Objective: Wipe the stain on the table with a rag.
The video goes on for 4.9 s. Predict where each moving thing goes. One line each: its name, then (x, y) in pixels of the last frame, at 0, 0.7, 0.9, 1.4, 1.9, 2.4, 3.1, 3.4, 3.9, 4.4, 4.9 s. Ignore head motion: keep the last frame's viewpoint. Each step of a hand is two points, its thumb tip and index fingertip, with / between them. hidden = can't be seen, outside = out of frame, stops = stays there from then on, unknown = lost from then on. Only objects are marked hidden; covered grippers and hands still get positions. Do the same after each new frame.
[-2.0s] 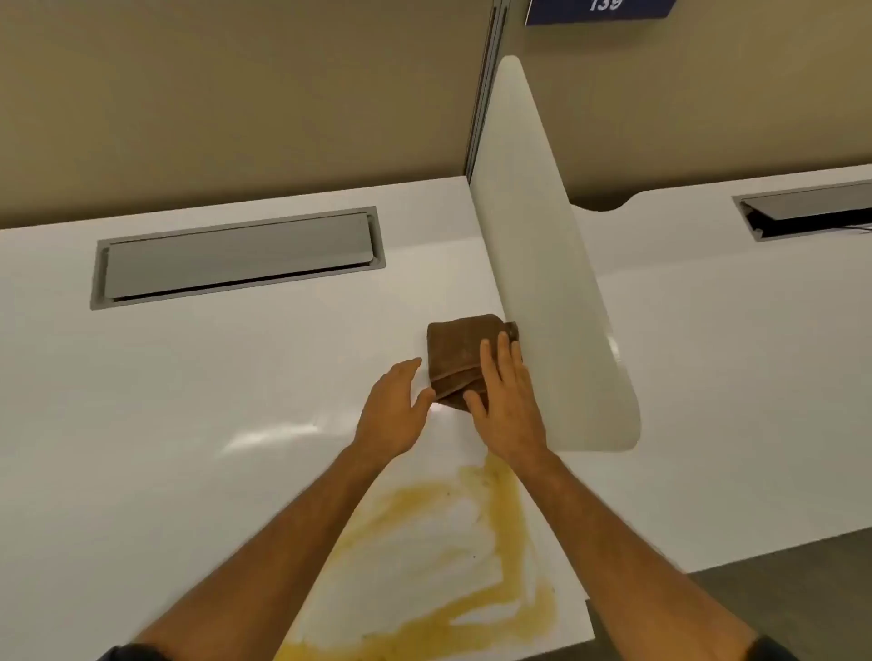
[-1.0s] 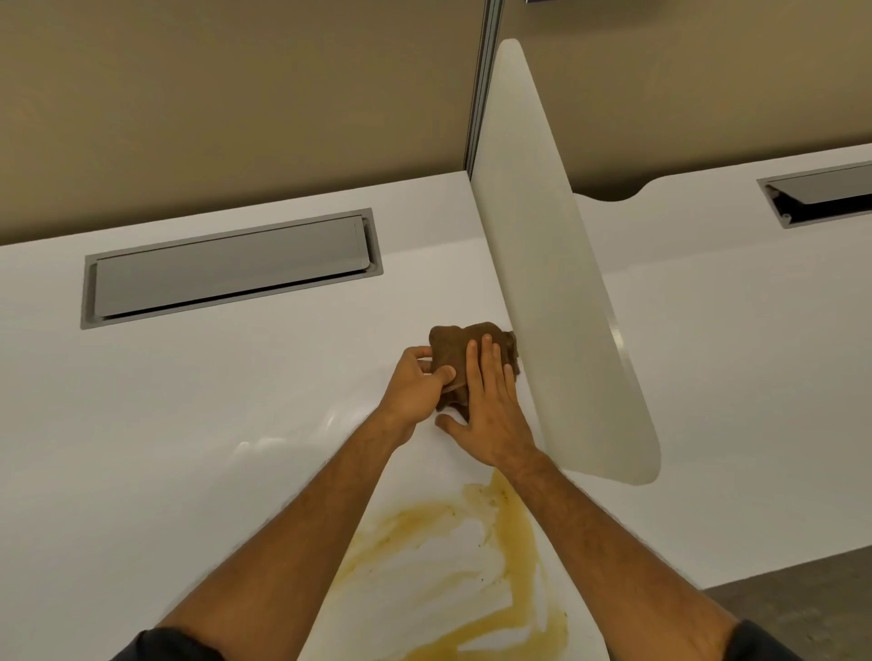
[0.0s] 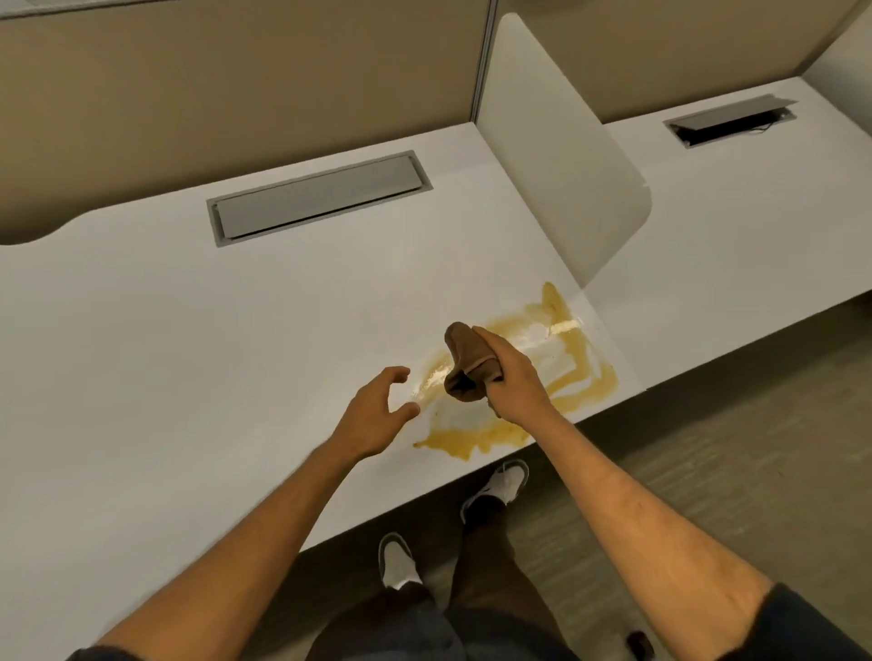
brown rag: (469, 361) (450, 433) (449, 436) (447, 427) (433, 424) (451, 408) (413, 411) (447, 449) (496, 425) (456, 373) (410, 402)
left hand: (417, 405)/(407, 372) (393, 455)/(379, 410) (393, 455)/(380, 410) (395, 454)/(381, 409) (406, 468)/(379, 408) (402, 460)/(376, 408) stops
right hand: (491, 372)/(476, 330) (426, 466)/(436, 412) (410, 472)/(434, 413) (404, 455)/(430, 404) (405, 464)/(409, 414) (424, 418)/(445, 376) (392, 432)/(390, 397) (435, 468)/(432, 427) (474, 429)/(514, 399) (435, 375)/(454, 342) (403, 423)/(386, 389)

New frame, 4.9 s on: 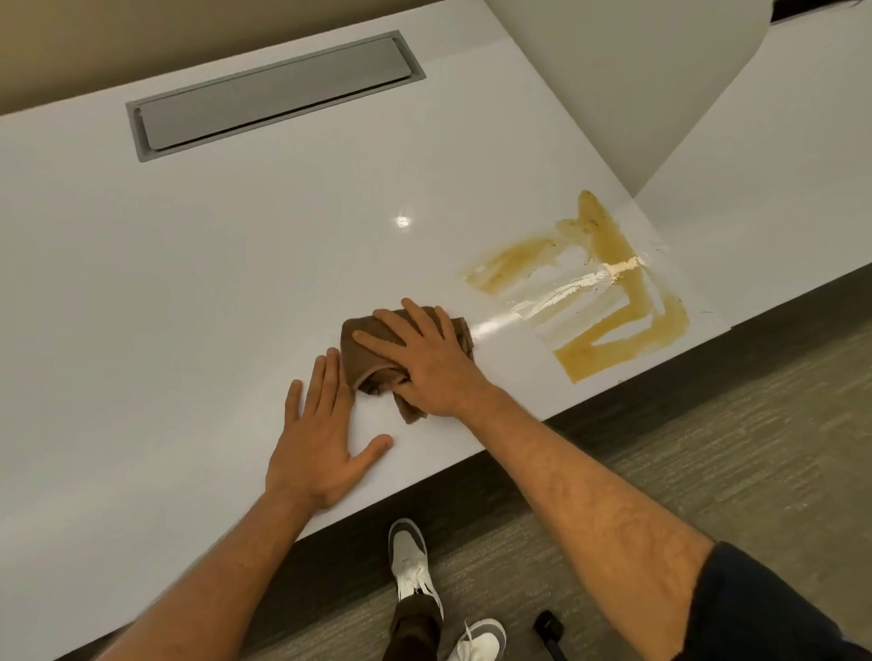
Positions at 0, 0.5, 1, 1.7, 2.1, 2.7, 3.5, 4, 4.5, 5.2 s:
brown rag: (399, 353) (471, 350) (394, 350) (557, 320) (540, 326) (421, 322) (423, 306) (399, 375) (483, 362) (580, 323)
left hand: (389, 430)/(346, 359) (388, 432)/(341, 360) (386, 425)/(339, 356) (386, 429)/(341, 360) (385, 427)/(340, 359) (386, 429)/(340, 360) (385, 427)/(332, 358) (382, 424)/(335, 357) (411, 402)/(372, 349) (485, 325)/(457, 269)
right hand: (391, 381)/(365, 335) (452, 366)/(461, 311) (376, 379)/(375, 320) (542, 337)/(576, 291) (501, 334)/(560, 289) (412, 341)/(408, 284) (390, 324)/(416, 268) (396, 413)/(384, 351) (494, 397)/(491, 332) (541, 340)/(590, 286)

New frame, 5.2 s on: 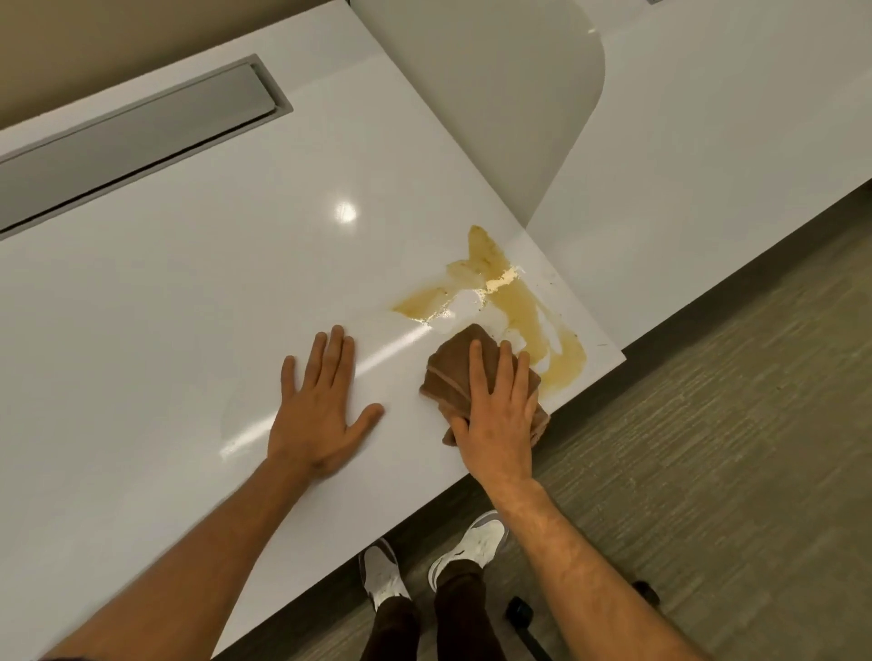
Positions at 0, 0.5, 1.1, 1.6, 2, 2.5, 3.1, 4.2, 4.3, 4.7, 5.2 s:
brown rag: (474, 380) (389, 294) (444, 388) (454, 332) (410, 246) (369, 274) (415, 352) (431, 393) (434, 422) (555, 380) (560, 355)
right hand: (439, 402)/(480, 341) (367, 321)/(372, 269) (445, 421)/(436, 359) (431, 355)/(463, 296) (380, 261)/(414, 212) (355, 305)/(354, 252) (395, 386)/(411, 327) (421, 433)/(411, 368) (425, 450)/(411, 392) (534, 395)/(572, 346) (540, 380)/(576, 328)

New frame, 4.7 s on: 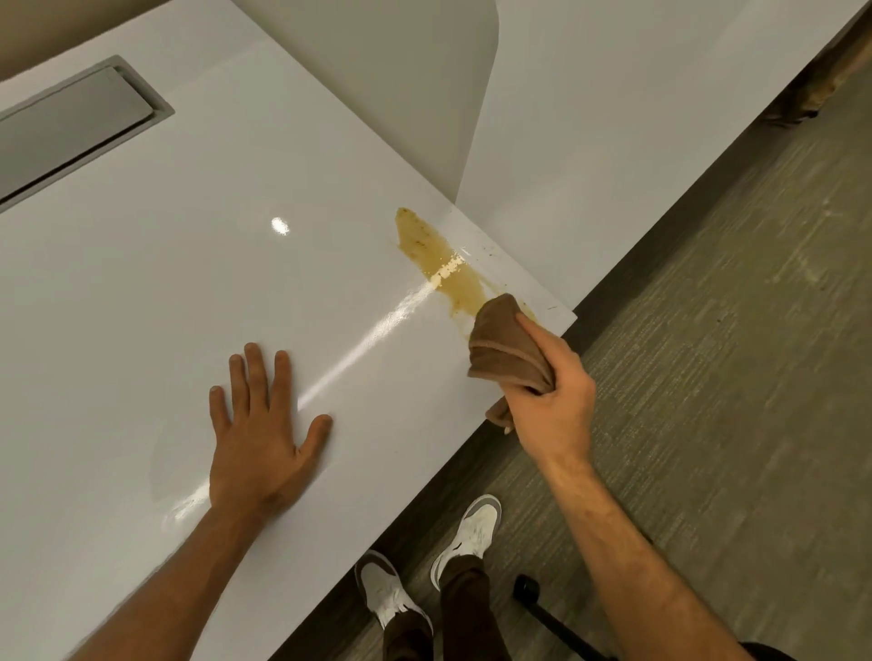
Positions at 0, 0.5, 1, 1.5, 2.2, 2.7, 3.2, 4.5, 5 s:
brown rag: (508, 352) (512, 326) (417, 412) (505, 317) (399, 420) (515, 288) (434, 337) (436, 300) (461, 316)
right hand: (491, 372)/(519, 313) (497, 356)/(523, 295) (406, 456)/(410, 372) (480, 350)/(510, 293) (388, 459)/(401, 379) (503, 308)/(529, 258) (418, 369)/(414, 298) (417, 335)/(419, 268) (455, 349)/(462, 287)

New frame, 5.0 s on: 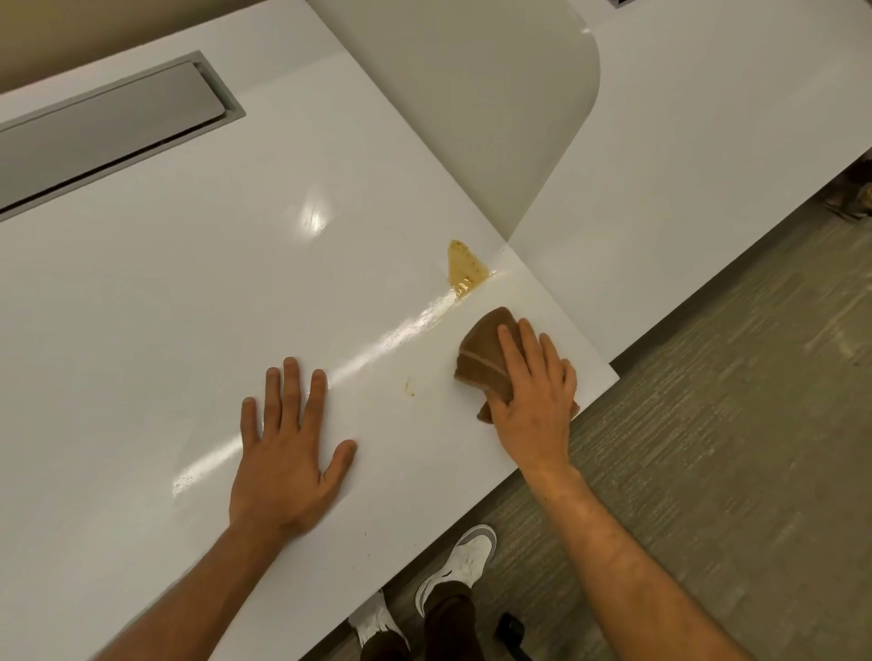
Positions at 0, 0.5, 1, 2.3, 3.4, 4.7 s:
brown rag: (501, 360) (409, 365) (508, 376) (440, 390) (388, 402) (479, 271)
left hand: (346, 438)/(312, 374) (348, 438)/(313, 374) (347, 438)/(312, 374) (348, 437)/(313, 374) (328, 428)/(311, 374) (334, 433)/(311, 376)
right hand: (489, 391)/(508, 331) (396, 381)/(384, 340) (504, 405)/(510, 345) (434, 401)/(425, 353) (367, 423)/(365, 371) (478, 259)/(479, 239)

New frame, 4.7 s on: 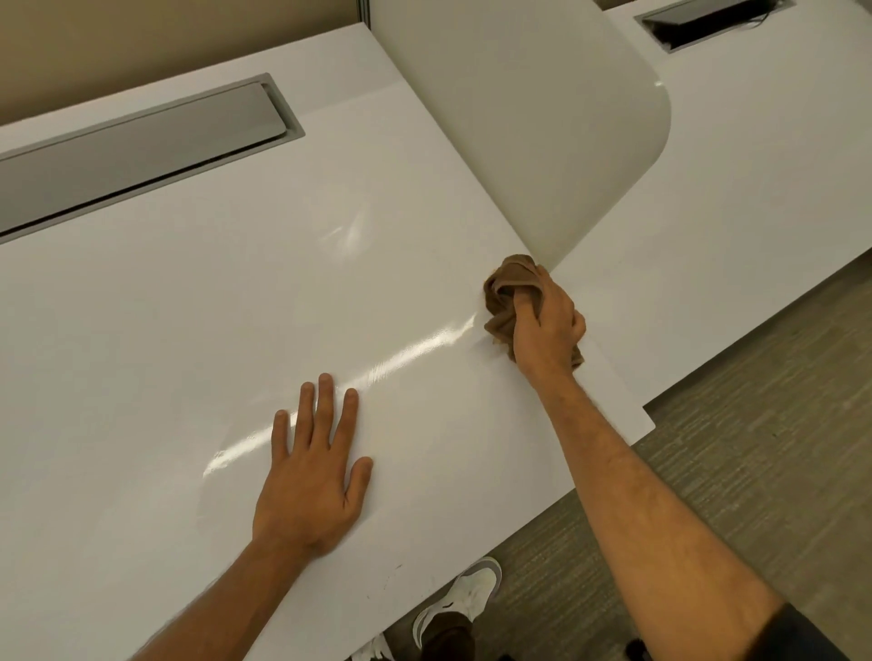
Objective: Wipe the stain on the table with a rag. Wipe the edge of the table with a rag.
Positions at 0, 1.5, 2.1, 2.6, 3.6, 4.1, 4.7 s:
brown rag: (519, 304) (431, 389) (460, 270) (339, 310) (509, 444) (398, 533) (433, 657)
left hand: (362, 455)/(344, 394) (365, 455)/(344, 394) (365, 458)/(345, 394) (367, 455)/(345, 393) (364, 456)/(345, 393) (355, 454)/(343, 395) (400, 518)/(407, 444)
right hand: (521, 293)/(521, 272) (405, 420)/(417, 355) (436, 277)/(471, 240) (328, 341)/(317, 285) (476, 478)/(516, 425) (366, 579)/(383, 506) outside/(423, 629)

